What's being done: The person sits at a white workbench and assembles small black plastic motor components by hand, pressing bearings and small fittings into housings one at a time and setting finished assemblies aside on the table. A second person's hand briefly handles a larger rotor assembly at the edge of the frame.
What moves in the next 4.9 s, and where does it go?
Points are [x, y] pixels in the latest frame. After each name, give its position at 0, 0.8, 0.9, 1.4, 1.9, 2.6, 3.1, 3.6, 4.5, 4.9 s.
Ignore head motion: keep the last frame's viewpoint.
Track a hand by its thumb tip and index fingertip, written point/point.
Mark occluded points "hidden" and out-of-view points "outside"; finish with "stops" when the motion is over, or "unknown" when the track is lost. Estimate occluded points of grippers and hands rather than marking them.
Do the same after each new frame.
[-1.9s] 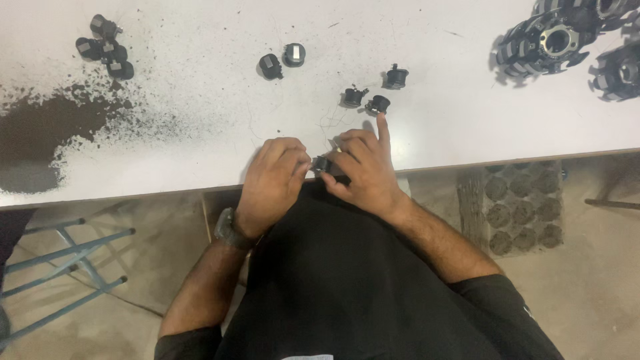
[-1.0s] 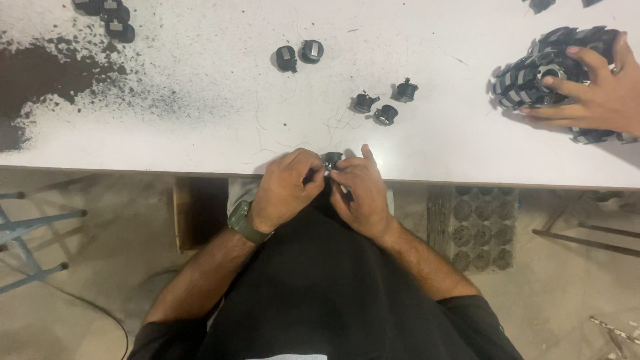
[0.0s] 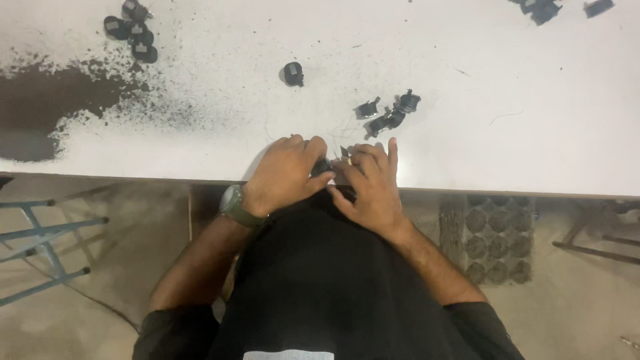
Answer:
black plastic motor housing: [321, 167] [341, 169] [340, 169] [339, 167] [337, 166] [336, 166] [334, 165] [334, 166] stops
small blade with taped handle: [347, 156] [355, 154] [355, 154] [347, 187] [349, 190] [344, 191] [343, 188] [351, 151] [346, 156] [345, 156]
left hand: [328, 177]/[319, 154] [324, 178]/[325, 170] [324, 177]/[325, 170] [328, 179]/[327, 171] [327, 178]/[325, 176] [325, 174]/[326, 172] [323, 176]/[325, 171] [317, 170]/[316, 158] [314, 175]/[314, 171] [313, 174]/[313, 171]
right hand: [334, 191]/[337, 165] [335, 182]/[347, 161] [334, 182]/[346, 161] [345, 192]/[350, 180] [342, 186]/[343, 178] [340, 192]/[341, 187] [340, 182]/[336, 178] [330, 181]/[338, 157] [328, 183]/[338, 164] [328, 184]/[338, 164]

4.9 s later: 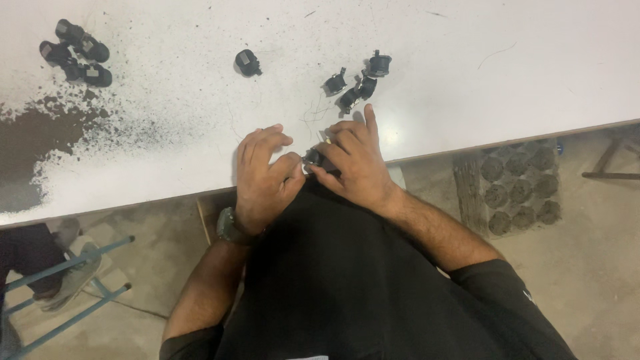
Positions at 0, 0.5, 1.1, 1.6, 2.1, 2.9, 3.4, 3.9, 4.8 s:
black plastic motor housing: [313, 158] [315, 159] [316, 157] [317, 157] [334, 125] [344, 111] stops
black plastic motor housing: [247, 63] [247, 63] [247, 63] [247, 63] [247, 63] [305, 158] stops
small blade with taped handle: [326, 138] [325, 139] [336, 137] [336, 175] [355, 139] [320, 137] [329, 141] [326, 133] [330, 172]
left hand: [296, 164]/[294, 162] [303, 159]/[300, 155] [304, 164]/[299, 163] [309, 166]/[303, 167] [296, 135]/[288, 129] [308, 159]/[306, 148] [308, 163]/[306, 139] [289, 153]/[288, 128] [307, 167]/[299, 160]
right hand: [314, 170]/[319, 148] [317, 173]/[318, 147] [324, 166]/[328, 148] [331, 174]/[329, 164] [352, 142]/[351, 131] [311, 170]/[311, 148] [323, 161]/[323, 155] [313, 163]/[317, 142] [328, 174]/[327, 164]

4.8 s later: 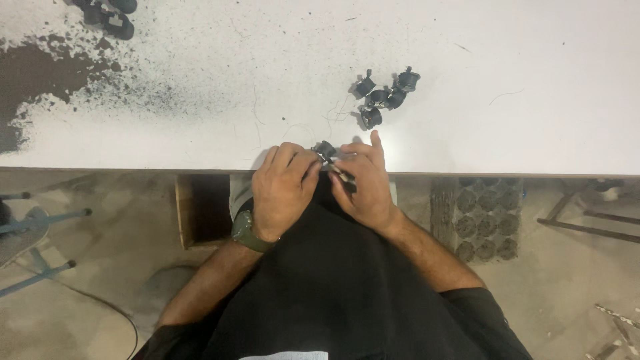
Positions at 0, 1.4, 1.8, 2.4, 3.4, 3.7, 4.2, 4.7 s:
black plastic motor housing: [324, 152] [323, 152] [322, 150] [325, 156] [325, 159] [329, 159] [329, 161] [352, 131]
small blade with taped handle: [340, 173] [335, 170] [338, 157] [343, 138] [340, 142] [344, 163] [342, 180] [392, 145]
left hand: [320, 164]/[314, 156] [315, 162]/[315, 157] [310, 163]/[310, 155] [307, 149]/[308, 145] [306, 161]/[304, 154] [312, 165]/[308, 161] [317, 169]/[313, 165] [348, 158]/[339, 125]
right hand: [335, 175]/[339, 165] [332, 174]/[333, 173] [331, 169]/[328, 165] [327, 169]/[335, 149] [323, 170]/[334, 152] [342, 177]/[343, 168] [336, 178]/[338, 169] [388, 147]/[399, 135]

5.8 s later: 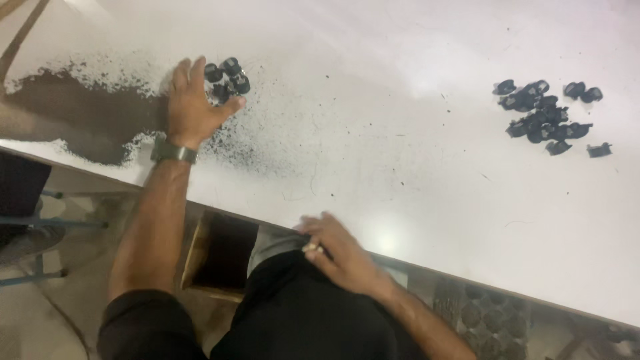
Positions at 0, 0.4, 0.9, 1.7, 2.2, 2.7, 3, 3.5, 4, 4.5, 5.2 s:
bunch of black motor housings: [227, 80] [310, 121] [376, 166] stops
black plastic motor housing: hidden hidden [355, 197] [354, 220] [360, 228] [362, 229] [362, 229] [364, 227] [363, 225] [362, 227] [375, 229]
small blade with taped handle: [315, 247] [410, 223] [419, 224] [373, 212] [375, 227] [366, 248] [365, 251] [364, 252] [361, 245] [363, 241] [375, 222]
left hand: [255, 91]/[205, 42] [348, 153]/[337, 115] [335, 205]/[318, 191] [360, 235]/[353, 209] [350, 235]/[348, 228] [347, 235]/[347, 229] [347, 238]/[349, 230] [351, 237]/[353, 232] [348, 233]/[349, 229] [340, 231]/[339, 225] [341, 233]/[344, 228]
right hand: [312, 253]/[310, 241] [407, 229]/[405, 222] [415, 229]/[420, 227] [355, 239]/[366, 216] [357, 244]/[372, 233] [361, 248]/[368, 242] [360, 249]/[367, 241] [357, 249]/[364, 241] [360, 247]/[361, 247] [361, 248]/[361, 245] [355, 242]/[367, 227]

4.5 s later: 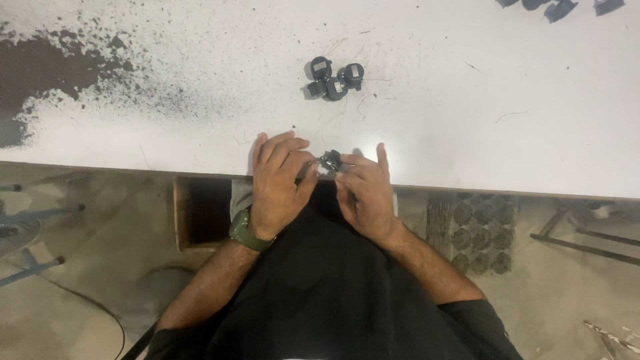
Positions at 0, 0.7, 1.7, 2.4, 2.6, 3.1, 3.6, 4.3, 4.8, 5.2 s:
black plastic motor housing: [331, 160] [339, 160] [341, 166] [371, 136] [480, 88] stops
black plastic motor housing: [316, 89] [316, 89] [316, 89] [316, 89] [316, 86] [343, 163] [340, 158] [332, 155] [340, 164] [337, 163]
small blade with taped handle: [341, 172] [351, 147] [341, 177] [379, 150] [397, 147] [358, 145] [349, 139] [343, 136] [350, 143] [349, 148]
left hand: [313, 166]/[311, 160] [314, 168]/[316, 163] [324, 172]/[318, 168] [323, 138]/[311, 126] [319, 96]/[308, 79] [333, 185]/[330, 166] [321, 162]/[327, 148] [307, 159]/[308, 151] [317, 166]/[329, 145] [315, 178]/[311, 174]
right hand: [340, 180]/[339, 177] [333, 174]/[343, 156] [341, 186]/[339, 176] [376, 153]/[381, 143] [396, 151]/[398, 141] [336, 176]/[346, 150] [335, 172]/[343, 150] [327, 168]/[335, 147] [334, 175]/[344, 157] [330, 177]/[342, 159]

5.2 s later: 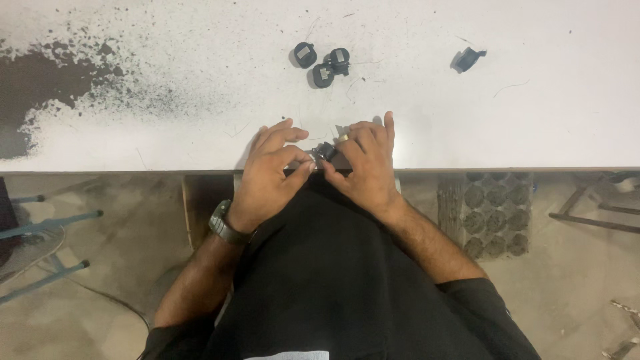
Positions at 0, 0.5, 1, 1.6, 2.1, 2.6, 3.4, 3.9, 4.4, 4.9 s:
small blade with taped handle: [343, 136] [343, 135] [342, 136] [339, 174] [337, 175] [339, 176] [336, 173] [341, 136] [342, 138] [339, 179]
right hand: [326, 166]/[336, 147] [325, 164]/[339, 145] [321, 164]/[335, 146] [333, 174]/[335, 165] [331, 173]/[331, 164] [332, 173]/[332, 167] [331, 170]/[328, 166] [324, 162]/[332, 143] [330, 170]/[334, 149] [335, 180]/[337, 169]

